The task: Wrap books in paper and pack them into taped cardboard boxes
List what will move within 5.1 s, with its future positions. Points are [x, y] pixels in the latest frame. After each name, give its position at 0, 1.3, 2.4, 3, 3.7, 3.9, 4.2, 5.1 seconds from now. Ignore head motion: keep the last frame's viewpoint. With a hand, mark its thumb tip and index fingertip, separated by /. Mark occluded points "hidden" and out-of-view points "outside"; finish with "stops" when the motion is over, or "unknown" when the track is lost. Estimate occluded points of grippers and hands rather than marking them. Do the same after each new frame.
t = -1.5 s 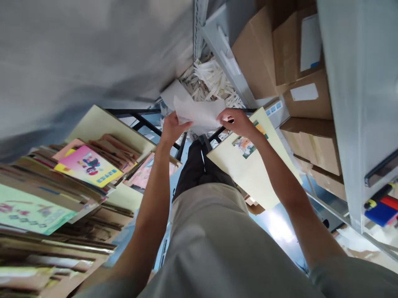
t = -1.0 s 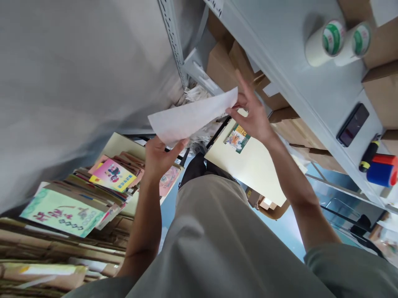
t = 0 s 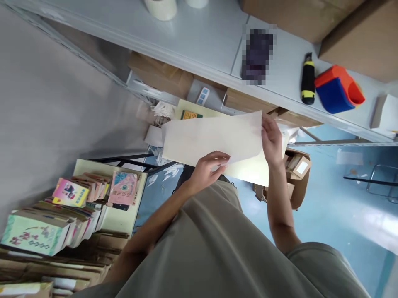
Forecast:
translucent white wrapping paper: [211, 139] [211, 151] [211, 149] [218, 152] [208, 150] stops
green and yellow book: [192, 118] [192, 118] [190, 128] [221, 122] [232, 157] stops
left hand: [225, 164]/[231, 164] [197, 161]/[194, 152] [190, 124]/[185, 120] [216, 121]/[210, 117] [229, 151]/[224, 151] [228, 149]/[224, 150] [228, 149]/[224, 148] [227, 158]/[223, 146]
right hand: [261, 127]/[255, 116] [239, 153]/[239, 154] [195, 143]/[194, 150] [211, 148]/[210, 153] [239, 159]/[237, 159] [242, 161]/[239, 160] [248, 165]/[248, 167] [236, 155]/[236, 156]

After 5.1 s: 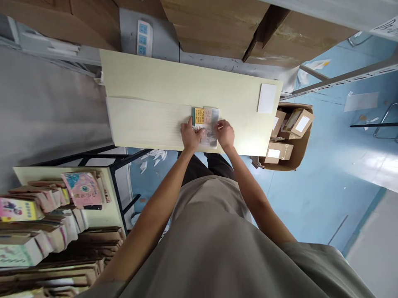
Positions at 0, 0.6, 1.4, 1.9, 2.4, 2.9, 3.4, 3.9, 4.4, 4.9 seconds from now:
translucent white wrapping paper: [168, 124] [172, 123] [181, 130] [178, 129] [176, 128] [179, 127] stops
green and yellow book: [205, 126] [204, 123] [185, 132] [180, 128] stops
black and yellow utility knife: outside outside outside outside outside outside outside outside [166, 149] [169, 129]
left hand: [203, 130]/[193, 117] [216, 142]/[210, 131] [186, 143]/[186, 145] [177, 141]/[180, 148] [189, 143]/[187, 151] [212, 62]/[223, 46] outside [165, 114]/[169, 111] [166, 130]/[168, 126] [162, 126]/[168, 119]
right hand: [212, 125]/[214, 126] [210, 117]/[215, 120] [185, 119]/[185, 110] [175, 115]/[170, 105] [181, 123]/[173, 110] [221, 48]/[211, 26] outside outside [167, 149]/[171, 141] [164, 129]/[171, 126]

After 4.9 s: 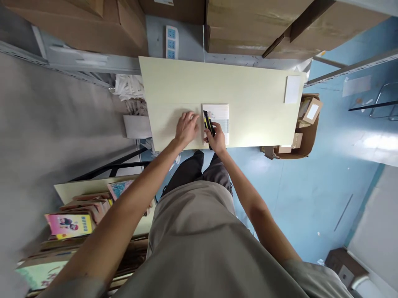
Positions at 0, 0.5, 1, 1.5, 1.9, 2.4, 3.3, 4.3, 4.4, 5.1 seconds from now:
black and yellow utility knife: [208, 126] [205, 114] [202, 115] [202, 124] [204, 137] [227, 125] [343, 63] outside outside outside
left hand: [197, 125]/[201, 117] [197, 124]/[201, 109] [198, 122]/[201, 107] [199, 122]/[202, 108] [198, 121]/[201, 108] [201, 123]/[201, 108] [285, 103]/[305, 80] [218, 114]/[215, 103] [208, 124]/[205, 117] [211, 133]/[208, 130]
right hand: [205, 126]/[208, 123] [203, 118]/[205, 109] [205, 123]/[205, 112] [206, 134]/[203, 123] [209, 146]/[206, 136] [208, 162]/[204, 160] [311, 83]/[322, 63] outside [295, 30]/[294, 5] [218, 127]/[223, 127]

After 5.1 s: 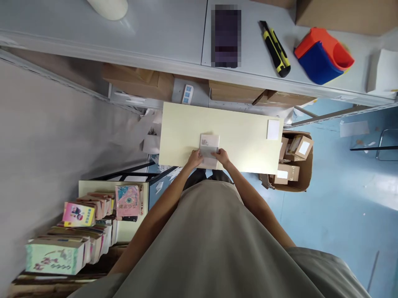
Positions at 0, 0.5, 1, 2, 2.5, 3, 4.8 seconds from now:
translucent white wrapping paper: [209, 151] [215, 141] [221, 140] [211, 142] [214, 149] [217, 142] [178, 129]
green and yellow book: [209, 151] [215, 142] [221, 141] [211, 142] [214, 149] [217, 142] [178, 129]
left hand: [205, 156]/[203, 153] [190, 133]/[199, 136] [207, 152]/[214, 140] [209, 151]/[208, 136] [191, 150]/[197, 144] [218, 154]/[213, 137] [172, 133]/[169, 123]
right hand: [210, 152]/[214, 152] [219, 147]/[217, 143] [230, 150]/[225, 139] [223, 138]/[216, 146] [236, 140]/[215, 141] [231, 142]/[217, 145] [181, 133]/[186, 130]

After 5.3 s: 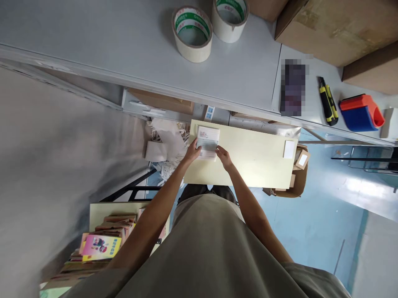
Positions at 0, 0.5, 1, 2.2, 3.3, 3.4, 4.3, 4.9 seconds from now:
small cardboard box with white label: hidden hidden outside outside outside outside [277, 222] [262, 180]
left hand: [203, 147]/[199, 138] [200, 165]/[199, 157] [206, 244]/[200, 223] outside outside outside [242, 216]/[228, 198] [230, 174]/[229, 162]
right hand: [213, 148]/[213, 146] [219, 164]/[215, 155] [228, 225]/[217, 208] outside outside outside [296, 204]/[290, 191] [276, 182]/[276, 175]

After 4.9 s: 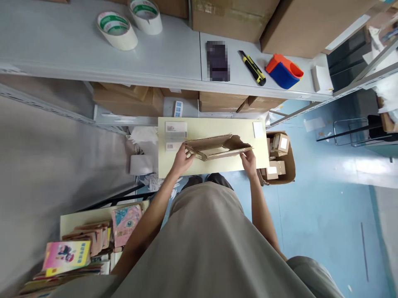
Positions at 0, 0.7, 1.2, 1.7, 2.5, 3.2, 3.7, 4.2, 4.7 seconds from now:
small cardboard box with white label: [218, 147] [218, 140] [226, 138] [227, 138] [227, 135] [226, 139] [227, 138] [226, 136] [225, 146]
left hand: [194, 154]/[192, 144] [196, 146]/[197, 136] [203, 142]/[203, 145] [211, 141]/[203, 142] [215, 149]/[208, 139] [208, 144]/[205, 133] [207, 142]/[206, 136] [207, 141]/[207, 136] [208, 145]/[207, 143]
right hand: [239, 152]/[240, 148] [239, 145]/[235, 144] [244, 136]/[236, 137] [239, 141]/[238, 140] [240, 150]/[239, 138] [239, 141]/[239, 133] [240, 140]/[237, 138] [240, 139]/[235, 139] [237, 144]/[235, 144]

